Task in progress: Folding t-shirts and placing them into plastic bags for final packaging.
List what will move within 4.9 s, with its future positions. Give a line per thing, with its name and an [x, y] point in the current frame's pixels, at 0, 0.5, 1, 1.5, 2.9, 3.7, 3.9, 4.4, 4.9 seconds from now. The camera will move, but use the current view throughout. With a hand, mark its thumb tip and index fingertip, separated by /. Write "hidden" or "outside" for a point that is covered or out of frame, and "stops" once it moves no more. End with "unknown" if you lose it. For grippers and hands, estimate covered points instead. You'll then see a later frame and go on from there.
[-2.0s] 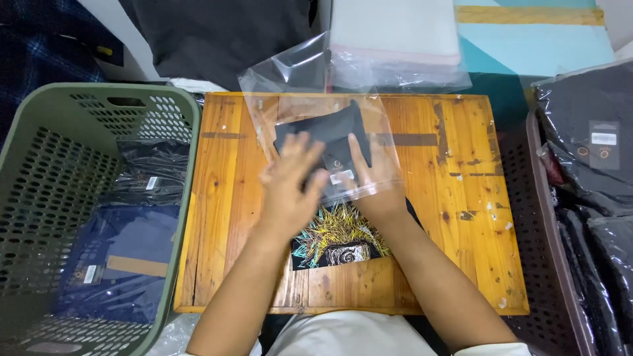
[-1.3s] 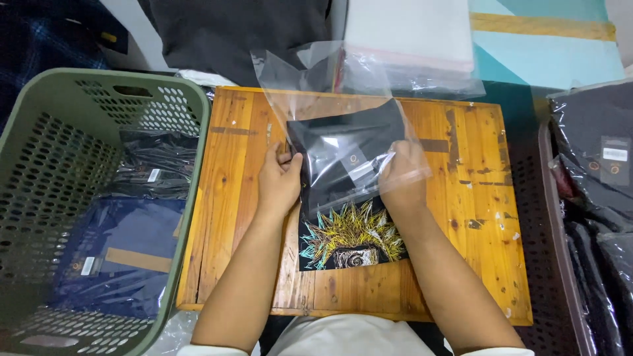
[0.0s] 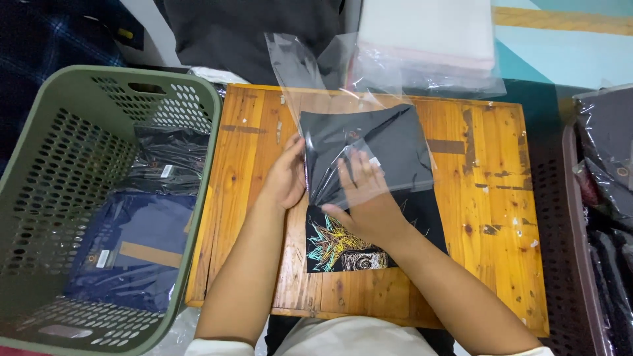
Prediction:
black printed t-shirt: [370, 188] [370, 189] [368, 187] [373, 192] [373, 236] [374, 202] [374, 217] [372, 211] [371, 186]
clear plastic bag: [351, 123] [353, 122] [353, 122] [365, 128] [377, 183] [376, 168] [375, 175] [369, 169] [368, 148]
left hand: [303, 140]/[307, 134] [308, 142]/[309, 128] [312, 146]/[294, 127] [309, 156]/[309, 138] [312, 208]/[316, 184] [320, 203]/[302, 182] [303, 223]/[305, 208] [303, 211]/[296, 192] [330, 248]/[308, 178]
right hand: [323, 208]/[340, 161] [311, 201]/[333, 158] [434, 152]/[440, 144] [426, 152]/[426, 159] [430, 232]/[431, 216] [436, 212]/[452, 187] [429, 249]/[450, 193] [430, 223]/[442, 189] [431, 227]/[462, 190]

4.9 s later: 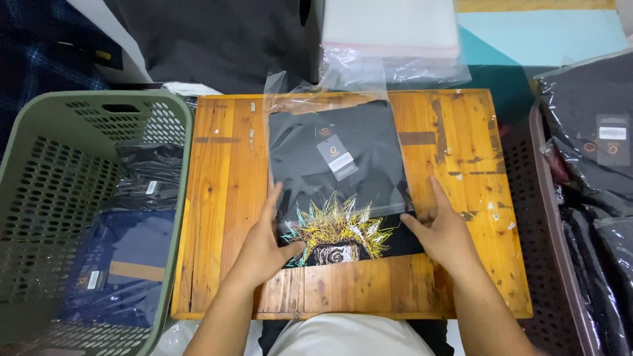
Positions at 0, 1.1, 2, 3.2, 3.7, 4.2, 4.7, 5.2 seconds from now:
black printed t-shirt: [342, 183] [340, 176] [342, 169] [332, 174] [330, 166] [325, 166] [342, 192] [344, 179]
clear plastic bag: [336, 146] [335, 145] [338, 150] [330, 164] [328, 162] [324, 164] [342, 185] [343, 179]
left hand: [305, 248]/[279, 181] [360, 213]/[378, 197] [289, 184]/[286, 186] [280, 206]/[270, 193] [285, 204]/[277, 190] [286, 209]/[283, 193] [286, 233]/[271, 210] [280, 230]/[277, 211]
right hand: [405, 218]/[434, 179] [337, 251]/[335, 225] [339, 240]/[332, 209] [354, 248]/[339, 211] [350, 225]/[340, 195] [323, 239]/[315, 207] [325, 269]/[322, 234] [323, 236]/[320, 209]

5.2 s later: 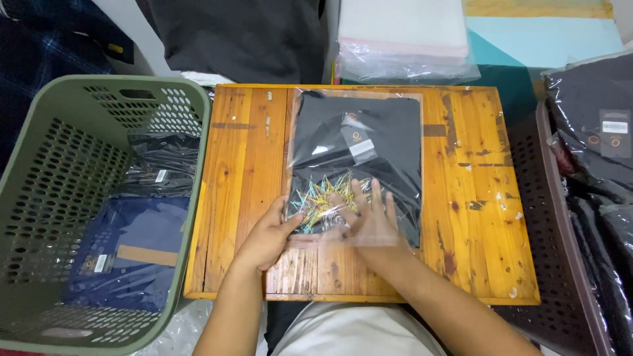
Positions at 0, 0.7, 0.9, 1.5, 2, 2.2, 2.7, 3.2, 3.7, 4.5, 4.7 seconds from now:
black printed t-shirt: [356, 166] [355, 161] [356, 160] [356, 157] [348, 152] [349, 152] [349, 145] [351, 147] [347, 147] stops
clear plastic bag: [355, 166] [355, 166] [356, 166] [357, 163] [348, 159] stops
left hand: [293, 214]/[289, 197] [295, 216]/[289, 196] [354, 242]/[341, 200] [387, 245]/[402, 240] [392, 232]/[404, 224] [396, 234]/[408, 227] [398, 246]/[389, 229] [305, 218]/[297, 207] [327, 202]/[326, 210] [337, 224]/[337, 207] [337, 224]/[338, 209]
right hand: [334, 222]/[331, 196] [377, 236]/[352, 195] [369, 224]/[363, 193] [354, 209]/[344, 191] [355, 194]/[344, 174] [341, 196]/[334, 180] [328, 208]/[328, 171] [338, 211]/[332, 175] [345, 207]/[331, 175] [342, 188]/[325, 163] [340, 198]/[324, 167]

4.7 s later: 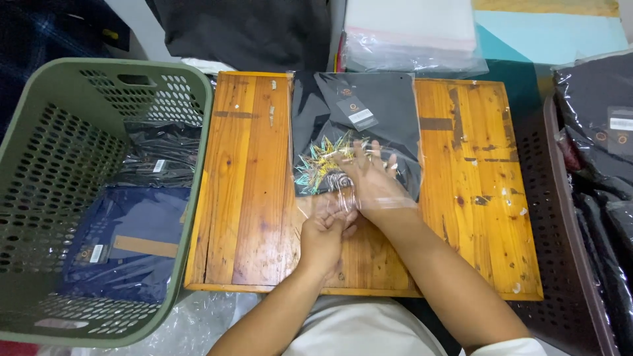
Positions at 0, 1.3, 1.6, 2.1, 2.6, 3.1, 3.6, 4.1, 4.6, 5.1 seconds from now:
black printed t-shirt: [356, 135] [346, 185] [353, 191] [361, 199] [358, 201] [355, 202] [400, 158] [405, 149] [377, 156] [366, 180]
clear plastic bag: [356, 146] [357, 190] [364, 195] [369, 199] [366, 202] [362, 203] [406, 154] [411, 147] [376, 170] [366, 193]
left hand: [344, 217]/[346, 202] [324, 174]/[315, 166] [296, 163]/[284, 146] [287, 190]/[276, 172] [355, 160]/[353, 136] [420, 140]/[406, 128] [435, 85]/[430, 78] [358, 97]/[355, 91] [308, 192]/[313, 183] [288, 246]/[306, 246]
right hand: [347, 191]/[331, 159] [423, 210]/[435, 175] [441, 200]/[455, 187] [456, 169]/[468, 151] [437, 206]/[455, 184] [444, 227]/[458, 216] [461, 221]/[509, 214] [432, 163]/[425, 167] [418, 153]/[428, 112] [427, 114]/[428, 141]

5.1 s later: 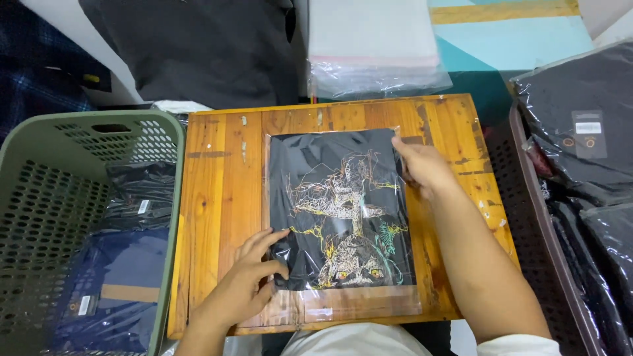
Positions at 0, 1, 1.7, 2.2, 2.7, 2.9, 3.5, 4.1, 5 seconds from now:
black printed t-shirt: [340, 209] [339, 186] [338, 190] [339, 189] [340, 180] [339, 182] [336, 176] stops
clear plastic bag: [341, 222] [340, 195] [339, 201] [339, 200] [338, 194] [338, 195] [336, 189] stops
left hand: [269, 283]/[286, 282] [321, 271]/[327, 255] [329, 261]/[339, 242] [333, 260]/[344, 242] [322, 265]/[318, 235] [338, 303]/[336, 285] [353, 311]/[338, 269] [337, 307]/[330, 272] [272, 272]/[279, 258]
right hand: [394, 137]/[398, 163] [354, 270]/[351, 238] [323, 290]/[325, 263] [313, 230]/[320, 191] [315, 228]/[319, 185] [304, 231]/[319, 189] [298, 223]/[316, 181] [340, 261]/[351, 219] [412, 254]/[409, 242]

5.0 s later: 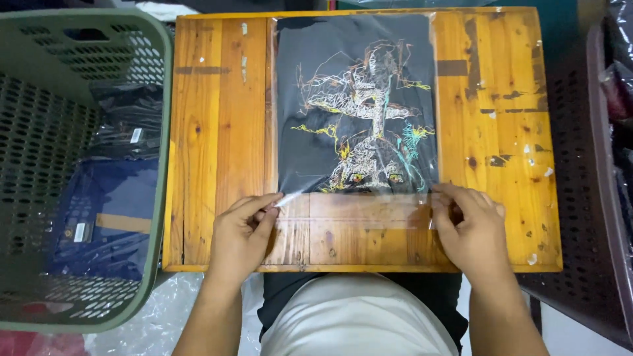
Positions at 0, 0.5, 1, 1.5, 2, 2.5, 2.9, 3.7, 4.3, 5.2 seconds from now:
clear plastic bag: [356, 119] [354, 119] [345, 123] [340, 123] [344, 122] [345, 123] [344, 123] [343, 124] [343, 123] [368, 126]
left hand: [275, 212]/[283, 198] [279, 229]/[282, 198] [277, 224]/[272, 195] [274, 221]/[275, 209] [272, 219]/[273, 209] [273, 213]/[279, 210] [276, 214]/[277, 205] [270, 213]/[277, 206] [265, 210]/[271, 208] [345, 258]/[364, 244]
right hand: [436, 203]/[434, 189] [404, 205]/[400, 198] [277, 223]/[274, 211] [288, 222]/[287, 214] [285, 220]/[286, 214] [291, 219]/[293, 217] [284, 225]/[285, 218] [286, 224]/[286, 223] [293, 247]/[293, 246] [369, 298]/[371, 300]

